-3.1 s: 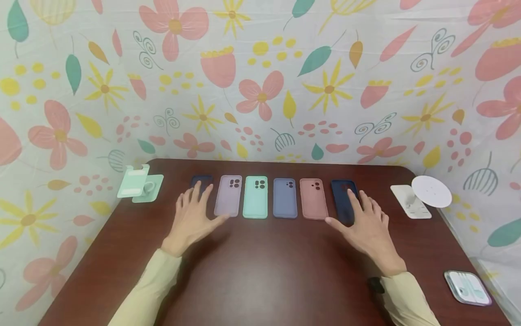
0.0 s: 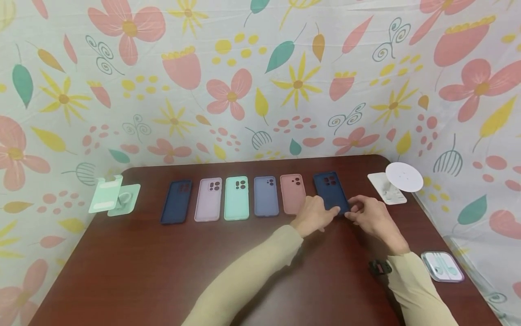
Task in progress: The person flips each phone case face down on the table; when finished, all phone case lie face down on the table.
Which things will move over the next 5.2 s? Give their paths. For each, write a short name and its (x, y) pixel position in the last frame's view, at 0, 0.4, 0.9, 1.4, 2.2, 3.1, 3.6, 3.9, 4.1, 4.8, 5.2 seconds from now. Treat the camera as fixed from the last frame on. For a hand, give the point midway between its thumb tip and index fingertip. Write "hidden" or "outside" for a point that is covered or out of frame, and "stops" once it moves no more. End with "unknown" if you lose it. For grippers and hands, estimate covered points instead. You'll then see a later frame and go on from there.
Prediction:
left hand: (342, 216) (347, 211) (346, 210) (342, 204) (334, 202) (332, 209) (331, 211) (330, 212) (328, 210) (300, 211) (298, 211)
right hand: (356, 210) (356, 209) (349, 206) (341, 212) (341, 214) (351, 212) (352, 212) (352, 209) (347, 207) (322, 208) (314, 210)

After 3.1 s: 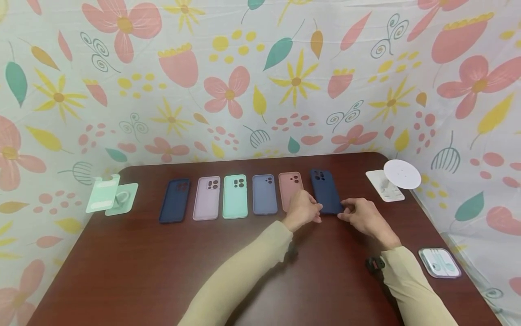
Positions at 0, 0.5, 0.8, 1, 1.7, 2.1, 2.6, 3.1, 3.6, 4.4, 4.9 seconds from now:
left hand: (330, 207) (329, 210) (328, 210) (326, 209) (298, 210) (297, 209) (298, 208) (300, 207) (310, 204) (311, 206) (304, 200)
right hand: (349, 211) (350, 210) (350, 208) (346, 206) (320, 207) (312, 209) (310, 208) (313, 206) (314, 203) (311, 202) (302, 211)

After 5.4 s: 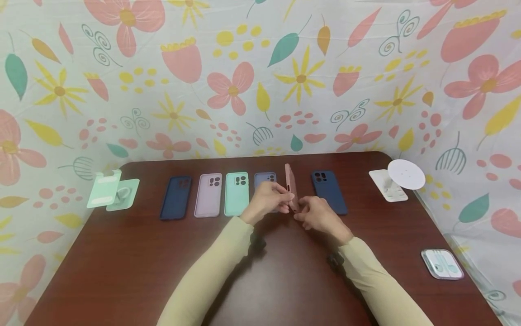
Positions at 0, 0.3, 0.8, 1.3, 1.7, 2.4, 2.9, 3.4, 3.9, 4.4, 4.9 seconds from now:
pink phone case: (291, 187) (292, 188) (296, 190) (299, 193) stops
periwinkle blue phone case: (265, 179) (265, 179) (265, 179) (265, 179) (265, 179) (265, 179) (265, 179) (265, 179) (263, 194) stops
left hand: (300, 196) (297, 198) (298, 202) (299, 205) (299, 208) (298, 201) (278, 195) (268, 206) (268, 208) (270, 208) (274, 201)
right hand: (306, 210) (308, 210) (315, 210) (319, 209) (319, 209) (317, 204) (296, 204) (285, 206) (285, 206) (285, 204) (287, 201)

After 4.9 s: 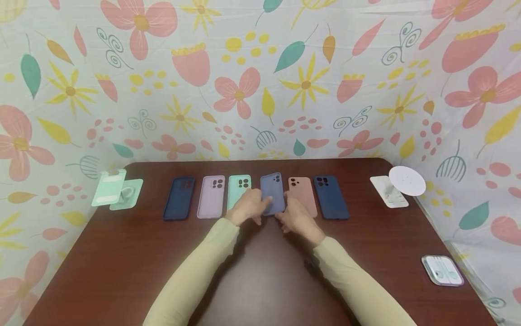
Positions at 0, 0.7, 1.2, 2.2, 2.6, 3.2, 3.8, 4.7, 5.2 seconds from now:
left hand: (276, 204) (285, 200) (283, 200) (270, 199) (269, 206) (270, 209) (251, 203) (239, 214) (243, 211)
right hand: (290, 204) (289, 201) (283, 206) (285, 214) (289, 216) (291, 217) (268, 210) (253, 215) (256, 212)

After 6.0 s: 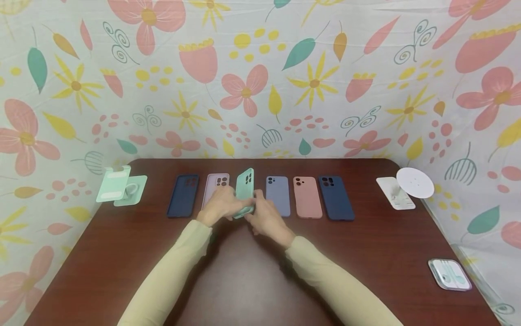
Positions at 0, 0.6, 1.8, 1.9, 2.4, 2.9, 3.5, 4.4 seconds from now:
left hand: (255, 205) (258, 205) (243, 197) (241, 199) (239, 202) (242, 207) (242, 208) (221, 198)
right hand: (258, 203) (258, 204) (253, 214) (254, 215) (258, 216) (260, 217) (262, 217) (242, 213)

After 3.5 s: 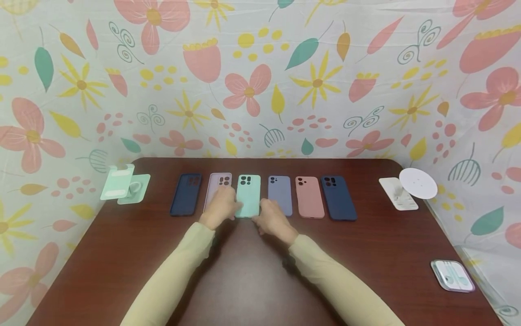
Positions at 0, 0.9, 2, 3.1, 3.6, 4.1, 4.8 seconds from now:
lilac phone case: (218, 188) (218, 188) (218, 195) (215, 192) (219, 190) (210, 190) (208, 193)
left hand: (244, 208) (224, 197) (221, 207) (224, 201) (228, 202) (217, 197) (210, 198)
right hand: (264, 216) (245, 212) (235, 215) (228, 205) (227, 209) (224, 214) (227, 219)

